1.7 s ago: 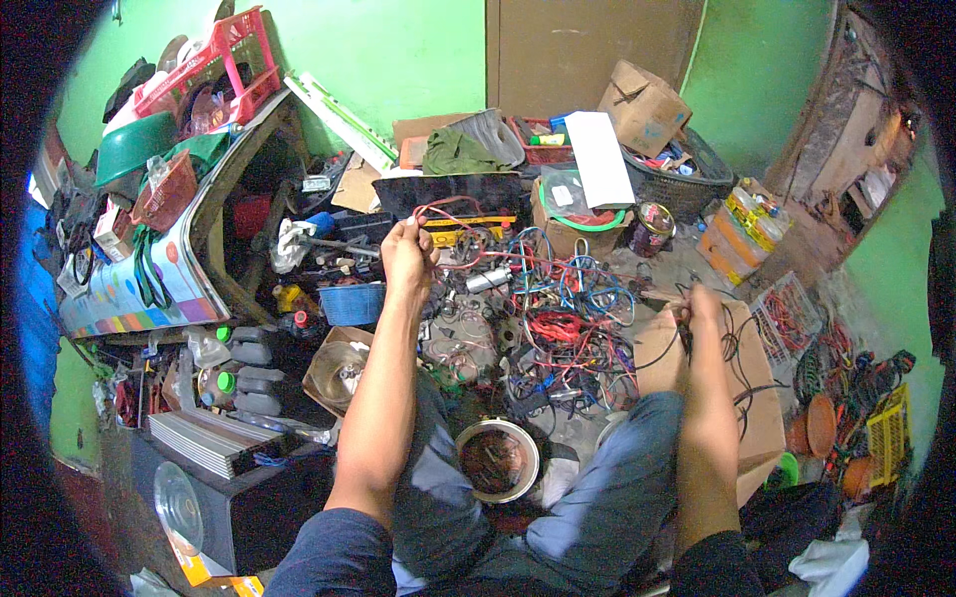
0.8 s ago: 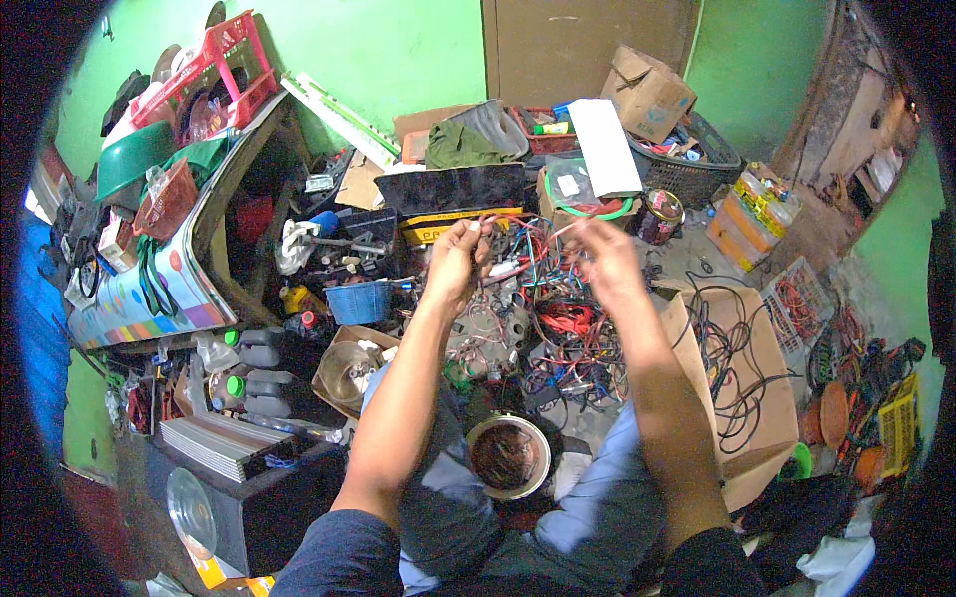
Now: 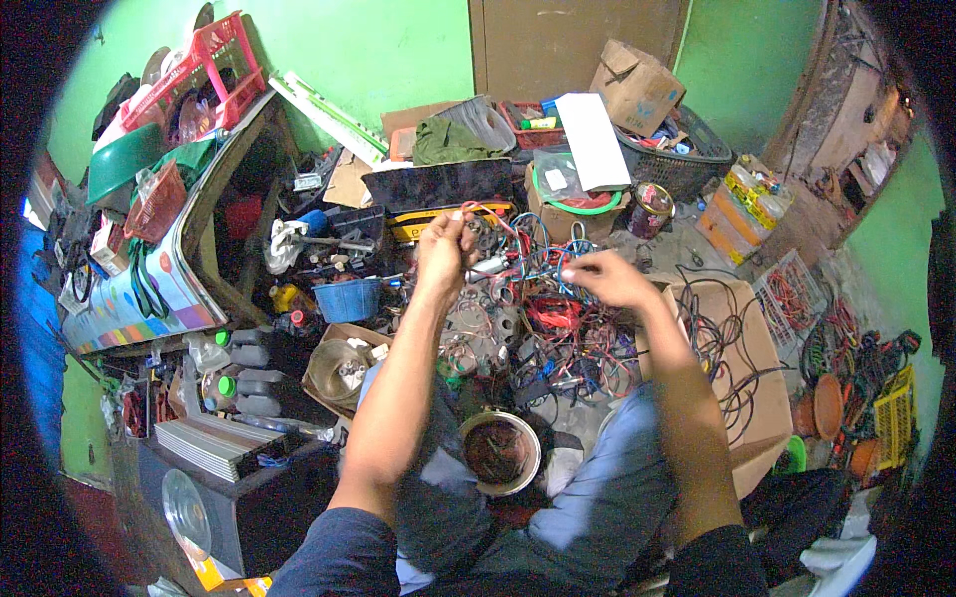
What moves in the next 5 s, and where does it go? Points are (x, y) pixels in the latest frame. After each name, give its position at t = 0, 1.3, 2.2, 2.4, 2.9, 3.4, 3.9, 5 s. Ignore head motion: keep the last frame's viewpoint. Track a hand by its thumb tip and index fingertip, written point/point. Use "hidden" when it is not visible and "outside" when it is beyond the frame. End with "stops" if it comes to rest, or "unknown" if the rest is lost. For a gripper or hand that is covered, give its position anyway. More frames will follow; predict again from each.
long red twin wire: (518, 243) (496, 228) (500, 235) (499, 237) (481, 220) (506, 244) (475, 227) (482, 228)
left hand: (458, 211)/(468, 217) (384, 209)/(396, 210) (434, 212)/(446, 217) (412, 211)/(424, 214) (427, 210)/(440, 215) (448, 214)/(460, 220) (419, 212)/(430, 215) (438, 215)/(450, 221)
right hand: (568, 274)/(570, 275) (719, 226)/(705, 232) (552, 248)/(547, 261) (656, 221)/(648, 227) (628, 253)/(633, 251) (540, 271)/(541, 285) (678, 268)/(683, 271) (660, 267)/(661, 276)

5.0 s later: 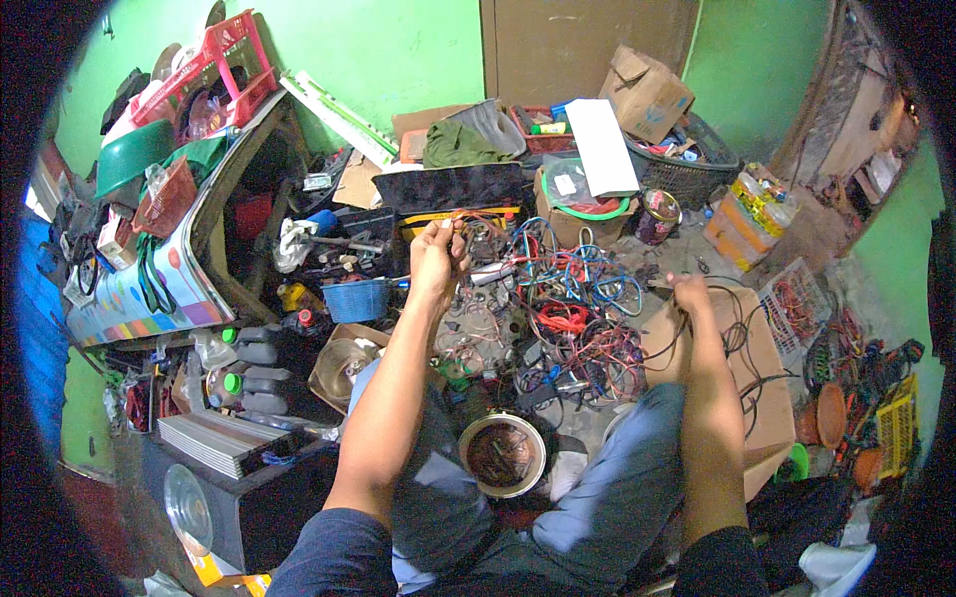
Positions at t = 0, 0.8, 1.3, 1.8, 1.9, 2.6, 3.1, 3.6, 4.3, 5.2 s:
long red twin wire: (496, 231) (462, 224) (520, 246) (505, 234) (499, 230) (529, 253) (509, 238) (519, 247) (555, 271) (517, 254)
left hand: (454, 217)/(466, 223) (412, 209)/(424, 212) (481, 220)/(489, 228) (456, 214)/(467, 221) (452, 214)/(462, 221) (489, 223)/(499, 233) (457, 214)/(468, 221) (479, 223)/(488, 233) (538, 274)/(539, 269) (470, 218)/(477, 227)
right hand: (669, 275)/(671, 284) (698, 294)/(701, 302) (549, 292)/(543, 271) (635, 258)/(635, 263) (662, 264)/(662, 270) (558, 299)/(555, 276) (636, 299)/(644, 304) (637, 277)/(639, 268) (584, 257)/(584, 251) (523, 281)/(521, 298)

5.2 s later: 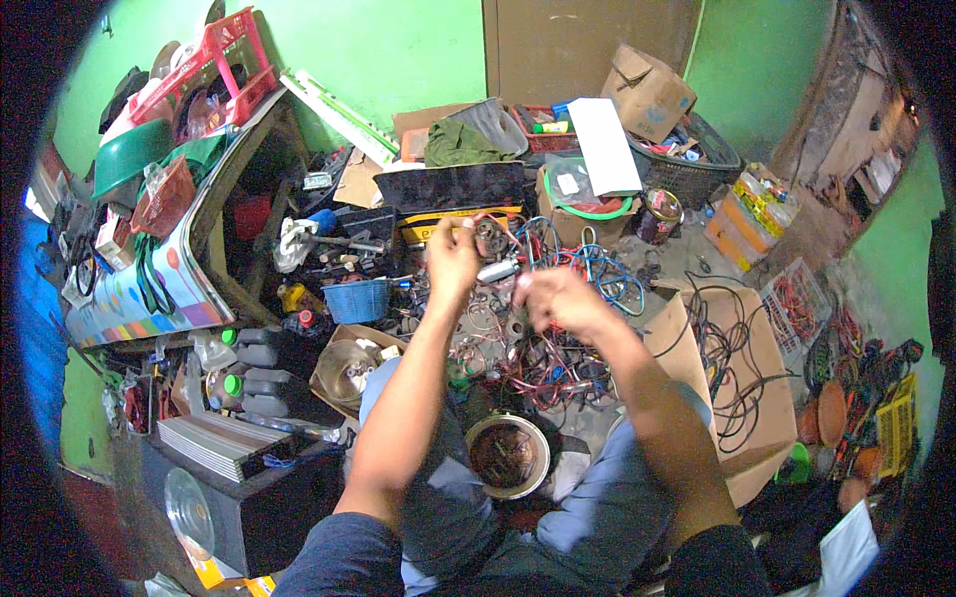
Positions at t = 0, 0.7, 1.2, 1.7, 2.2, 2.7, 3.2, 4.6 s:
long red twin wire: (520, 254) (532, 268) (548, 266) (551, 278) (541, 271) (537, 271) (545, 271) (551, 268)
left hand: (471, 218)/(478, 227) (494, 234)/(501, 245) (533, 263)/(530, 266) (541, 271)/(537, 273) (530, 253)/(527, 254) (525, 253)/(522, 248) (531, 255)/(531, 256) (537, 272)/(541, 246)
right hand: (526, 282)/(524, 299) (629, 273)/(637, 270) (572, 269)/(567, 259) (573, 260)/(571, 254) (549, 272)/(547, 265) (549, 266)/(546, 265) (554, 265)/(557, 260) (561, 258)/(556, 259)

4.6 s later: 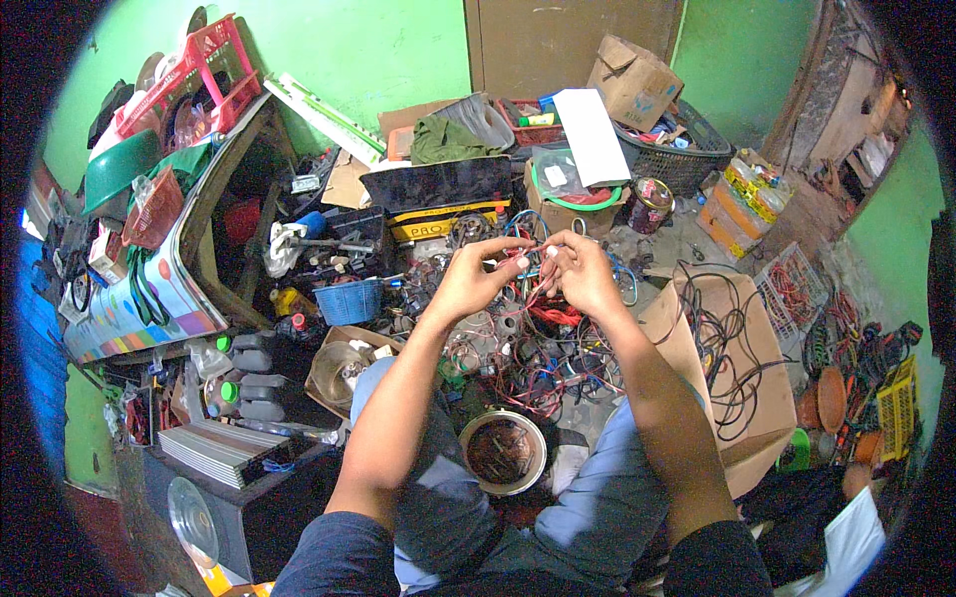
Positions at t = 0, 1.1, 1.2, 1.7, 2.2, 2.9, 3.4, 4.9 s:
long red twin wire: (538, 261) (562, 250) (557, 242) (566, 242) (538, 246) (503, 257) (649, 265) (506, 308)
left hand: (523, 267)/(527, 240) (512, 260)/(510, 258) (505, 254)/(504, 252) (500, 255)/(497, 258) (500, 242)/(494, 261) (469, 224)/(470, 242) (538, 236)/(534, 252) (479, 261)/(483, 293)
right hand: (548, 251)/(543, 252) (635, 218)/(619, 235) (638, 214)/(619, 234) (655, 215)/(620, 223) (584, 249)/(585, 241) (522, 277)/(524, 272) (801, 257)/(789, 251) (496, 330)/(508, 344)

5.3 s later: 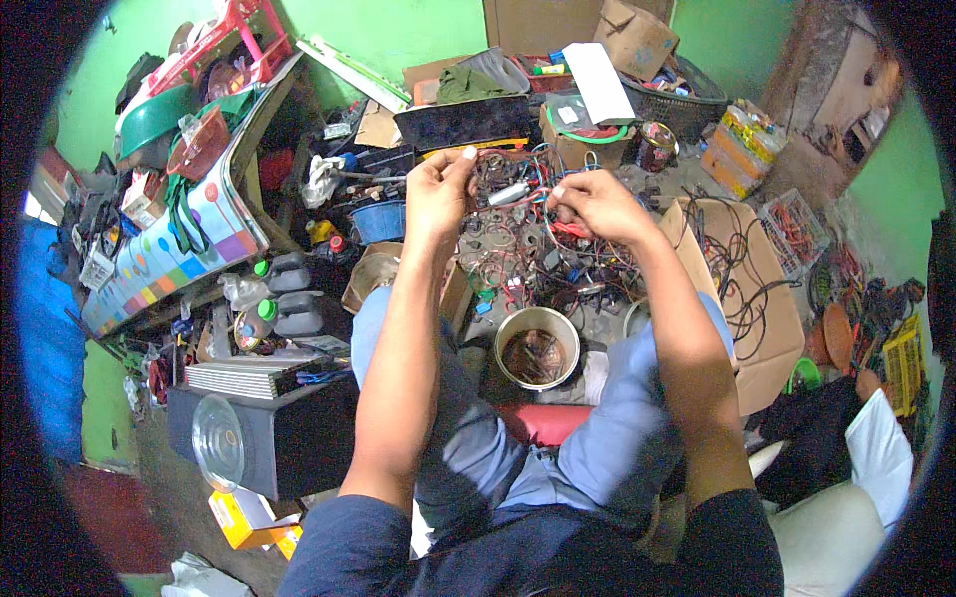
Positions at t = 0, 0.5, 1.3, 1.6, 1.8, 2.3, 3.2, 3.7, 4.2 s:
long red twin wire: (530, 176) (553, 164) (534, 192) (546, 175) (540, 178) (533, 179) (534, 195) (536, 195) (513, 141)
left hand: (474, 150)/(479, 164) (423, 146)/(427, 164) (512, 144)/(514, 164) (497, 146)/(502, 164) (485, 145)/(492, 162) (479, 158)/(476, 171) (497, 155)/(501, 175) (492, 150)/(503, 169) (369, 140)/(385, 146)
right hand: (558, 193)/(553, 206) (748, 146)/(735, 147) (526, 223)/(521, 224) (546, 205)/(557, 202) (545, 212)/(559, 220) (607, 179)/(602, 197) (537, 237)/(540, 220) (528, 248)/(533, 247) (714, 135)/(699, 141)

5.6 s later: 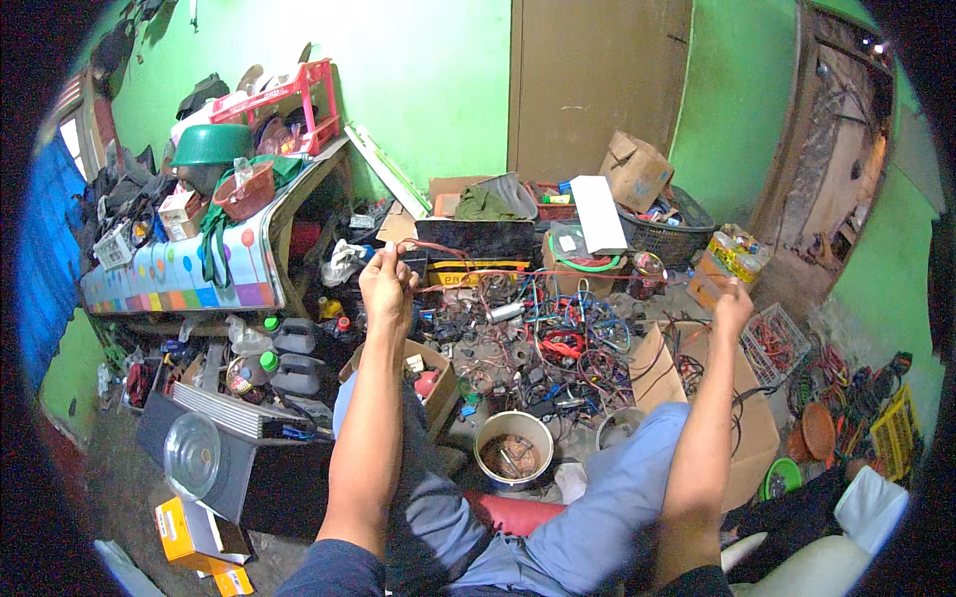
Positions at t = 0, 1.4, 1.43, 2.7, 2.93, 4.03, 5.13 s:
long red twin wire: (523, 273) (478, 281) (477, 284) (537, 299) (514, 293) (524, 283) (507, 277)
left hand: (391, 242)/(404, 251) (395, 248)/(408, 255) (401, 248)/(414, 256) (493, 262)/(502, 275) (463, 251)/(473, 264) (476, 250)/(486, 260) (457, 245)/(466, 256)
right hand: (722, 279)/(711, 280) (650, 292)/(657, 289) (632, 293)/(638, 288) (550, 303)/(527, 318) (563, 314)/(552, 319) (530, 309)/(528, 326) (510, 318)/(511, 323)

